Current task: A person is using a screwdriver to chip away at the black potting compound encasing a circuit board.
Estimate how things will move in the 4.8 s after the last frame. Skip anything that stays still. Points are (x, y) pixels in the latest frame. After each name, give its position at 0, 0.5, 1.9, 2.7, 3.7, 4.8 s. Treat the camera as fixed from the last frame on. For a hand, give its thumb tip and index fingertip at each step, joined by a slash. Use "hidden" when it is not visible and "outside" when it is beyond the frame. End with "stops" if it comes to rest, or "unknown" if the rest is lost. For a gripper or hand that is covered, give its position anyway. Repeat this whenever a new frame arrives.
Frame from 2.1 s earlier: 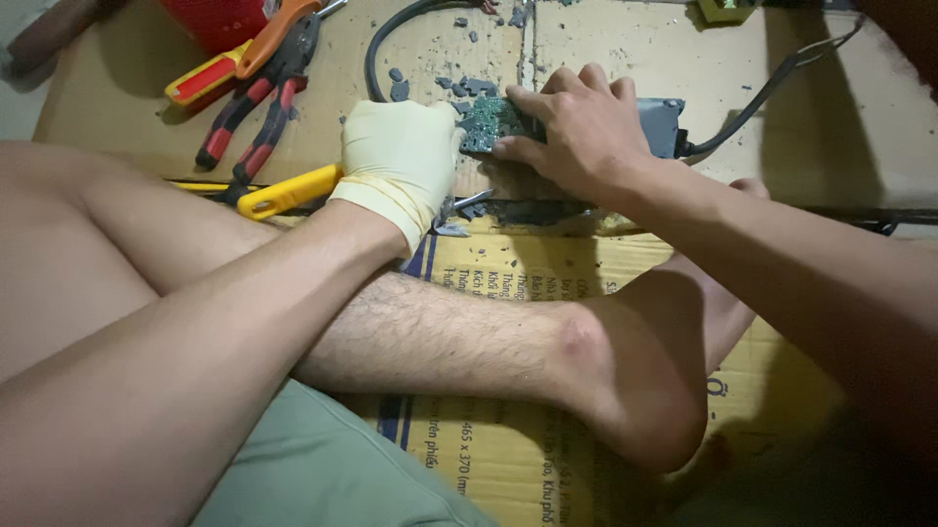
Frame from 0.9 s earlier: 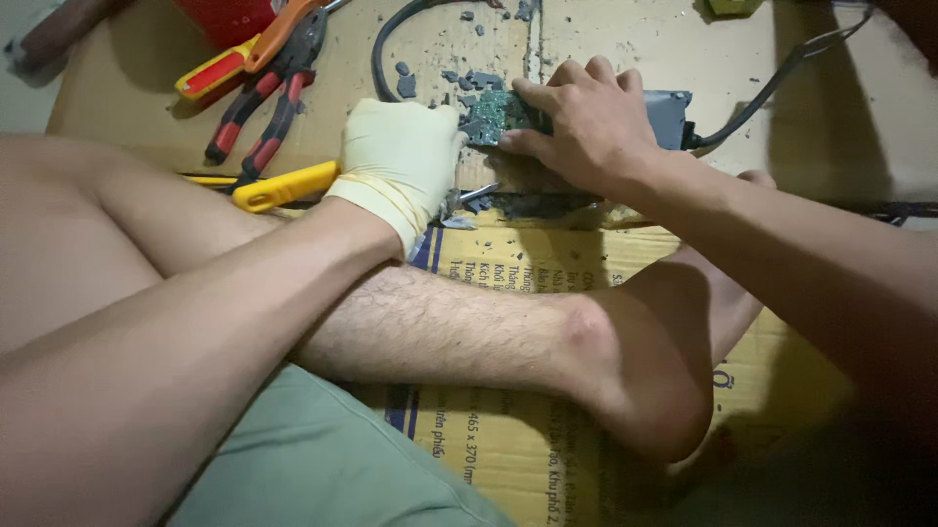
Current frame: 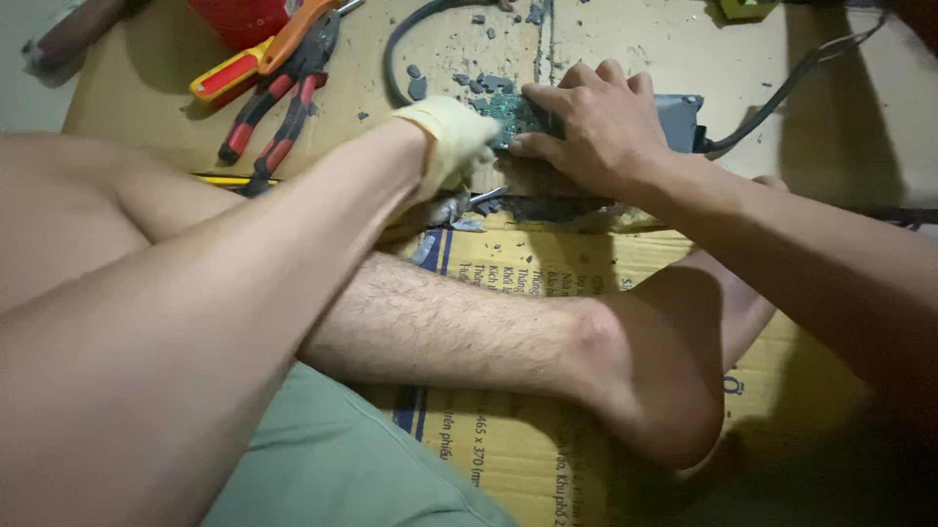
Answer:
yellow-handled utility knife: (389, 143) (473, 96) (308, 120) (500, 151) (317, 125) (310, 103)
left hand: (502, 130)/(495, 161) (458, 97)/(445, 108) (477, 124)/(445, 143) (494, 151)/(459, 169) (489, 136)/(479, 148) (477, 134)/(449, 143)
right hand: (507, 144)/(524, 91) (509, 174)/(518, 116) (514, 177)/(544, 106) stops

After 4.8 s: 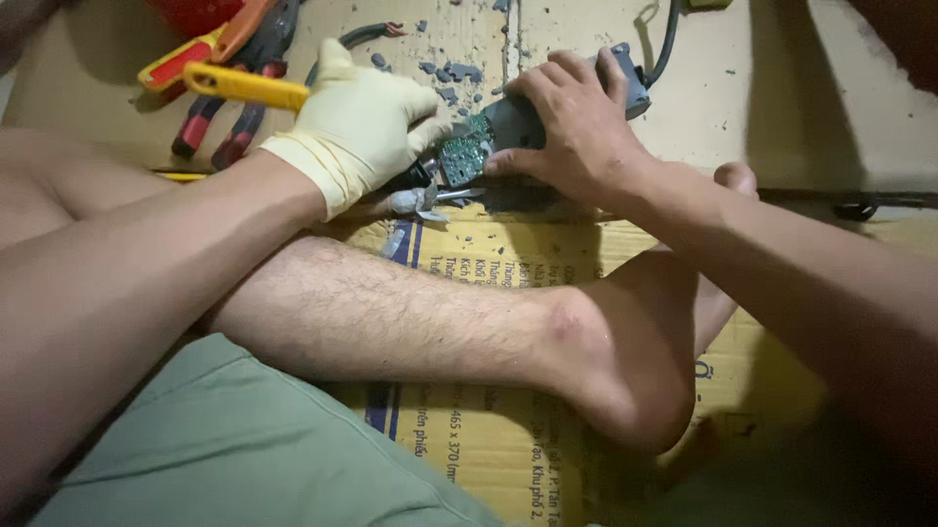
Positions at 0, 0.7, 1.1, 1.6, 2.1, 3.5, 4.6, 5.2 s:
yellow-handled utility knife: (267, 91) (272, 115) (268, 123) (279, 109) (269, 119) (269, 128) (260, 135) (268, 103)
left hand: (445, 122)/(417, 133) (451, 122)/(436, 139) (448, 123)/(421, 150) (456, 140)/(426, 153) (447, 124)/(430, 140) (451, 122)/(442, 136) (465, 127)/(438, 150) (453, 120)/(428, 130)

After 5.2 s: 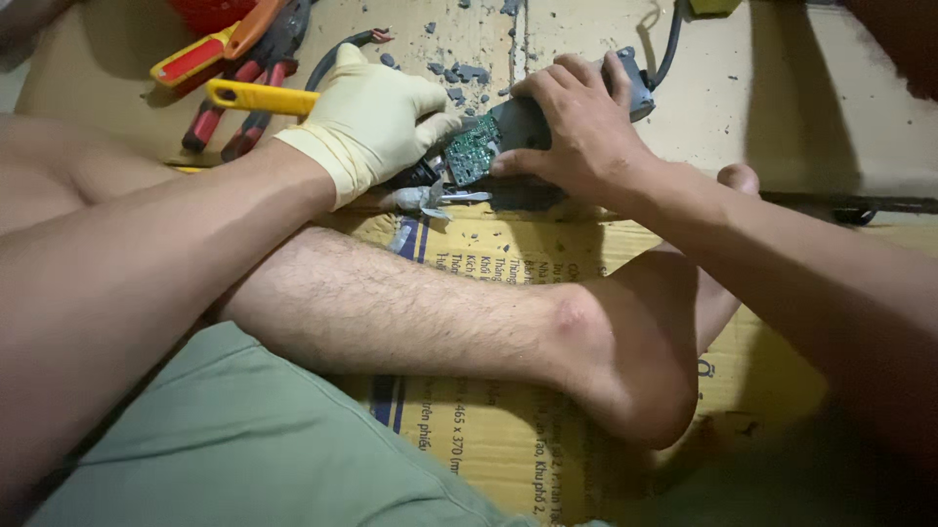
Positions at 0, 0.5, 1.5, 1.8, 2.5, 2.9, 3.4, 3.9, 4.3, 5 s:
yellow-handled utility knife: (278, 100) (266, 80) (264, 72) (266, 84) (259, 140) (286, 171) (273, 173) (286, 178) (297, 178) (229, 156)
gray power supply with exposed circuit board and cables: (545, 120) (546, 118) (548, 117) (548, 117) (556, 114) (559, 114) (559, 138) stops
left hand: (459, 120)/(435, 129) (434, 125)/(410, 140) (450, 116)/(417, 130) (451, 121)/(412, 139) (429, 90)/(408, 98) (427, 120)/(431, 121) (430, 130)/(428, 119) (433, 133)/(429, 137) (437, 127)/(442, 135) (453, 123)/(429, 147)
right hand: (488, 171)/(514, 95) (486, 167)/(520, 95) (484, 152)/(529, 91) (483, 161)/(524, 89) (480, 138)/(552, 86) (480, 127)/(550, 84) (470, 159)/(540, 101) stops

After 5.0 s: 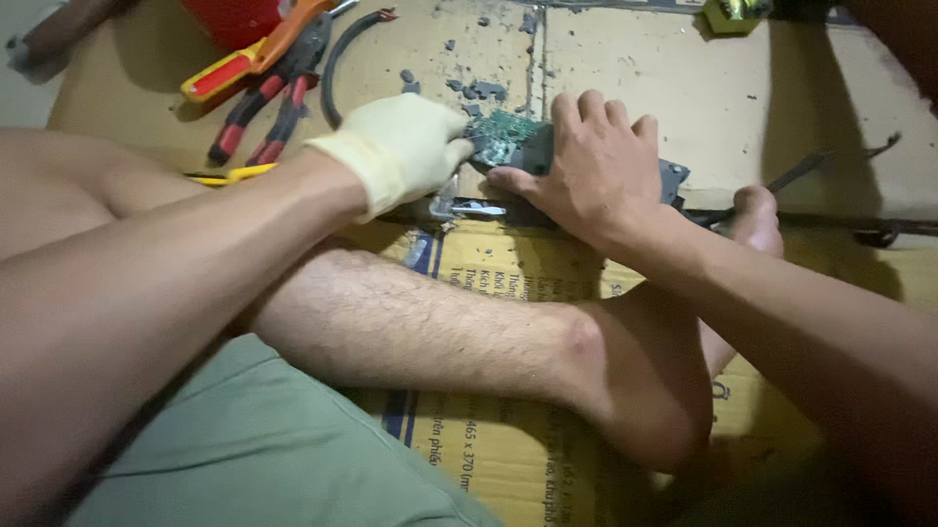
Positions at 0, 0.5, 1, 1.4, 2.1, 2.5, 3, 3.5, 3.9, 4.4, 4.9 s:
yellow-handled utility knife: (255, 171) (294, 183) (281, 171) (257, 171) (252, 175) (272, 168) (287, 145) (293, 156) (294, 157) (291, 138) (278, 111)
gray power supply with exposed circuit board and cables: (577, 158) (577, 158) (576, 157) (578, 154) (568, 141) (567, 144) (570, 140) (573, 139) (572, 137) (568, 142) (568, 145)
left hand: (472, 140)/(447, 163) (465, 134)/(441, 149) (469, 122)/(447, 135) (464, 140)/(453, 149) (417, 109)/(422, 117) (419, 109)/(417, 116) (428, 107)/(429, 115) (439, 118)/(436, 124) (440, 118)/(433, 129) (455, 135)/(434, 148) (459, 141)/(428, 155)
right hand: (485, 173)/(561, 123) (484, 170)/(561, 120) (485, 172)/(562, 117) (488, 178)/(557, 127) (495, 187)/(528, 118) (484, 160)/(481, 125) (486, 162)/(477, 140) (470, 180)/(479, 154) (476, 175)/(486, 167) (496, 193)/(521, 118) (494, 190)/(524, 124)

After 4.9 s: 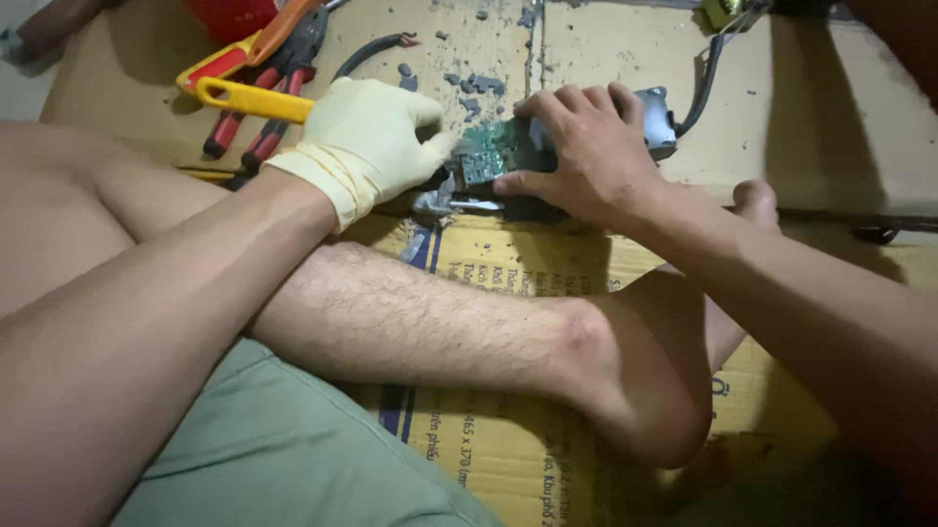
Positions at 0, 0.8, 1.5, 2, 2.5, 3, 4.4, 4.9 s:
yellow-handled utility knife: (273, 104) (292, 81) (273, 85) (288, 64) (251, 121) (275, 143) (256, 128) (267, 94)
left hand: (456, 136)/(424, 150) (455, 145)/(413, 156) (455, 136)/(415, 144) (453, 141)/(424, 141) (459, 140)/(407, 156) (461, 129)/(437, 137) (436, 120)/(419, 139) (450, 129)/(421, 142)
right hand: (491, 186)/(522, 119) (491, 201)/(513, 126) (483, 189)/(515, 119) (482, 195)/(513, 122) (483, 196)/(508, 123) (482, 170)/(530, 118) (499, 145)/(543, 124) (489, 179)/(529, 119)

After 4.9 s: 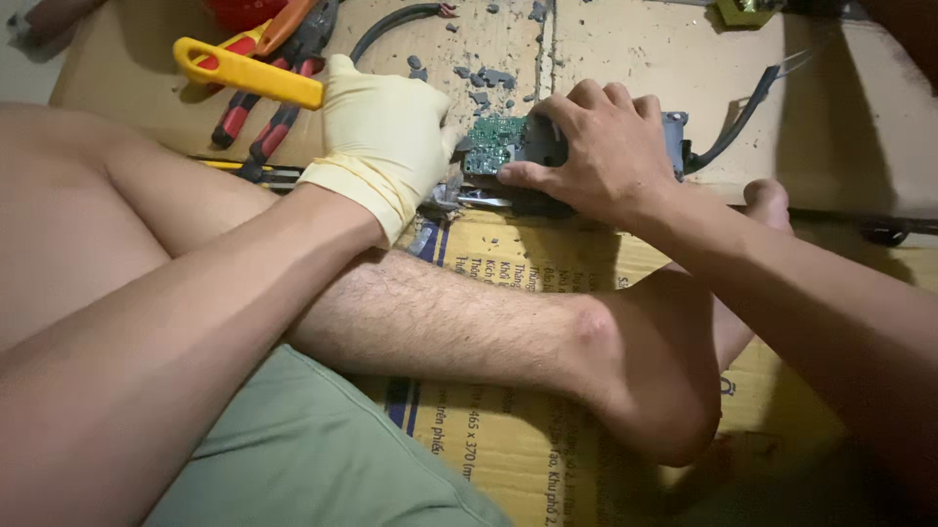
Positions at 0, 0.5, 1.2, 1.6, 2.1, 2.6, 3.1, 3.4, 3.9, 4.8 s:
yellow-handled utility knife: (274, 82) (279, 58) (286, 60) (265, 55) (295, 45) (318, 20) (266, 60) (283, 57) (281, 46) (284, 55)
left hand: (458, 121)/(428, 134) (468, 129)/(424, 138) (472, 130)/(425, 136) (465, 120)/(411, 117) (471, 123)/(437, 129) (448, 131)/(432, 118) (452, 118)/(411, 115) (465, 126)/(426, 124) (461, 120)/(429, 122) (452, 116)/(435, 107)

